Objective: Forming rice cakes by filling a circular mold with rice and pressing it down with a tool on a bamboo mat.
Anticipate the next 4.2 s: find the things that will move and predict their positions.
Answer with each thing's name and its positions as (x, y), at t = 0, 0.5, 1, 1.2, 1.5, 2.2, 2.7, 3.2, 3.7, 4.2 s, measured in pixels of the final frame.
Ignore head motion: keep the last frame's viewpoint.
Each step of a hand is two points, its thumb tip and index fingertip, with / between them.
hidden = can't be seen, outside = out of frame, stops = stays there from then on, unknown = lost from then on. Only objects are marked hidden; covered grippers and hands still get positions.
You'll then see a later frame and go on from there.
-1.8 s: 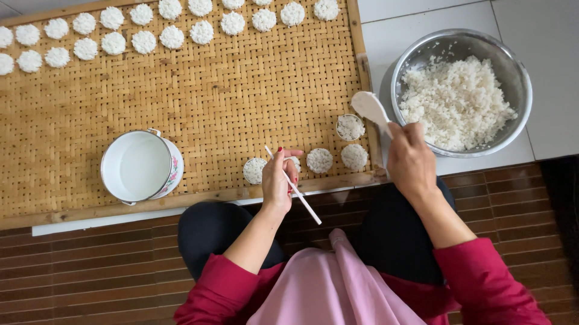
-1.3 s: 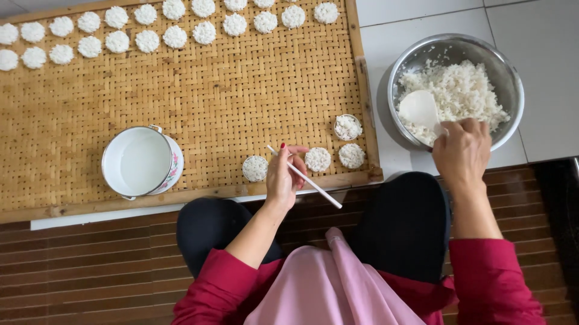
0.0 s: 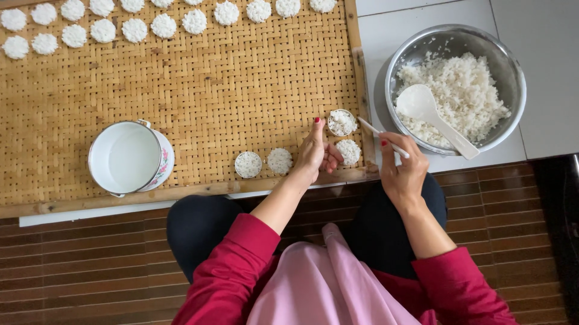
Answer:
white chopstick: (384, 137) (371, 144) (368, 137) (371, 137) (367, 121) (368, 130) (366, 132) (384, 113) (373, 125) (371, 122)
left hand: (316, 117)/(325, 123) (300, 133)/(313, 136) (299, 152)/(302, 141) (297, 149)/(301, 140) (299, 147)/(303, 139) (298, 147)/(302, 139) (300, 148)/(305, 140) (309, 169)/(311, 158) (333, 175)/(333, 178) (292, 120)/(295, 99)
right hand: (387, 139)/(380, 135) (374, 146)/(367, 144) (371, 140)/(365, 137) (375, 138)/(367, 137) (371, 121)/(362, 121) (373, 129)/(366, 129) (371, 130)/(363, 131) (399, 105)/(388, 109) (386, 118)/(377, 125) (386, 117)/(376, 123)

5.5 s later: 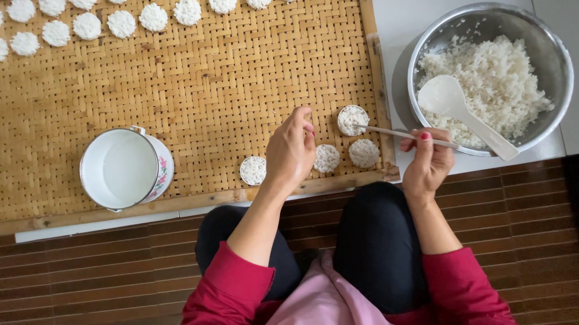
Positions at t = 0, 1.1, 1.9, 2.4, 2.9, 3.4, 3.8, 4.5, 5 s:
white chopstick: (405, 135) (418, 137) (409, 134) (405, 131) (397, 131) (396, 127) (388, 129) stops
left hand: (306, 133)/(309, 110) (306, 136)/(306, 111) (303, 137)/(304, 113) (304, 139)/(303, 114) (301, 138)/(301, 113) (305, 136)/(305, 116) (327, 137)/(332, 122) stops
right hand: (430, 131)/(415, 133) (442, 134)/(427, 136) (419, 131)/(409, 133) (419, 132)/(410, 132) (407, 129)/(398, 131) (411, 127)/(400, 126) (402, 128)/(392, 130) (403, 125)/(393, 127) (408, 125)/(396, 128)

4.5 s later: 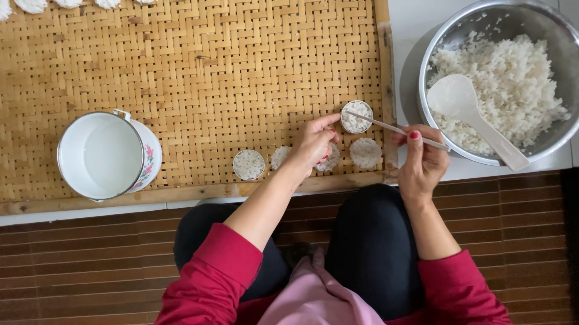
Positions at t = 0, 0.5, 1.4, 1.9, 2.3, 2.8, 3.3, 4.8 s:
white chopstick: (398, 131) (400, 130) (404, 138) (413, 144) (412, 144) (418, 145) (407, 137) (407, 135)
right hand: (416, 129)/(403, 129) (421, 129)/(406, 129) (429, 136)/(415, 135) (437, 142)/(423, 143) (434, 141)/(420, 142) (442, 143)/(428, 144) (430, 136)/(416, 137) (424, 136)/(412, 136)

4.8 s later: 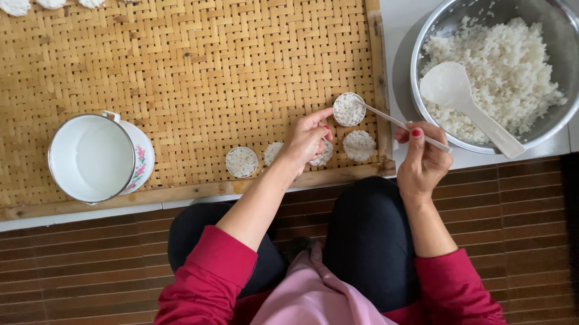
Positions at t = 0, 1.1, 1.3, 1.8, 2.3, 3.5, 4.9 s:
white chopstick: (402, 125) (410, 139) (404, 136) (547, 214) (371, 117) hidden (366, 97)
left hand: (326, 127)/(331, 109) (329, 127)/(334, 109) (328, 128)/(334, 109) (327, 126)/(333, 104) (238, 100)/(232, 81) (277, 128)/(276, 119) (282, 134)/(278, 130)
right hand: (419, 127)/(407, 126) (426, 140)/(414, 139) (416, 137)/(405, 136) (555, 209)/(544, 188) (350, 128)/(355, 94) (345, 127)/(353, 73) (342, 120)/(355, 87)

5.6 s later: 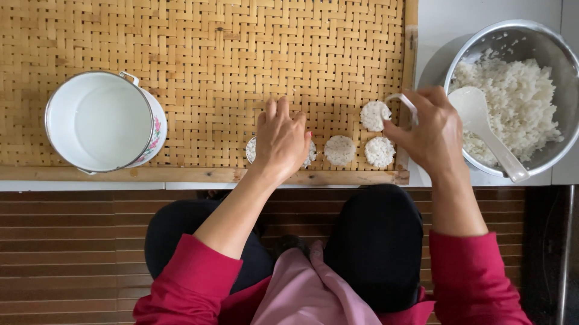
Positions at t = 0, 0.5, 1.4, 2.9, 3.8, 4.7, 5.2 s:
white plastic rice paddle: (483, 129) (483, 129) (483, 129) (500, 99) (476, 105) (481, 109) (481, 112)
white chopstick: (413, 109) (412, 119) (375, 117) (541, 134) (496, 116) (509, 125) (513, 127)
small circular ring mold: (398, 111) (406, 121) (340, 109) (355, 109) stops
left hand: (304, 130)/(300, 122) (304, 130)/(300, 122) (301, 129)/(315, 117) (314, 119)/(326, 98) (316, 123)/(329, 102) stops
right hand: (385, 120)/(403, 95) (396, 132)/(413, 109) (334, 127)/(342, 85) (501, 122)/(508, 107) (482, 122)/(481, 113) (488, 127)/(492, 115) (493, 129)/(494, 117)

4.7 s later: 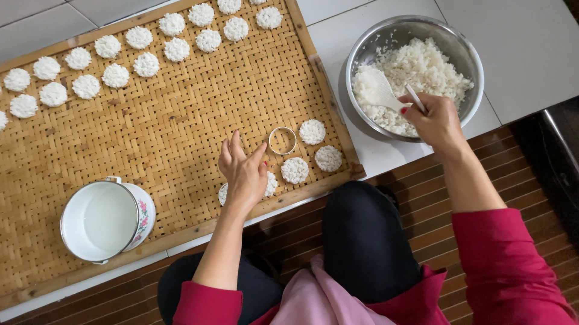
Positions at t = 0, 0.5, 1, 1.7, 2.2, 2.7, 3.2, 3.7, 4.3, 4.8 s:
white plastic rice paddle: (393, 101) (390, 104) (395, 109) (327, 138) (305, 143) (298, 140) (301, 139) (402, 106) (384, 122) (384, 122)
white chopstick: (420, 104) (419, 104) (437, 129) (359, 139) (350, 160) (346, 162) (349, 165) (438, 133) (345, 111) (318, 123)
left hand: (261, 165)/(264, 146) (261, 166)/(265, 147) (261, 168)/(266, 147) (264, 161)/(272, 146) (264, 162)/(271, 149) (268, 161)/(274, 148) (268, 162)/(275, 153) (269, 161)/(275, 152) (269, 158)/(269, 143) (271, 158)/(275, 146)
right hand: (404, 113)/(402, 102) (405, 112)/(401, 103) (419, 121)/(412, 114) (344, 150)/(340, 138) (329, 158)/(318, 144) (319, 156)/(313, 145) (323, 160)/(314, 145) (414, 121)/(413, 110) (350, 102)/(350, 104) (327, 111)/(320, 117)

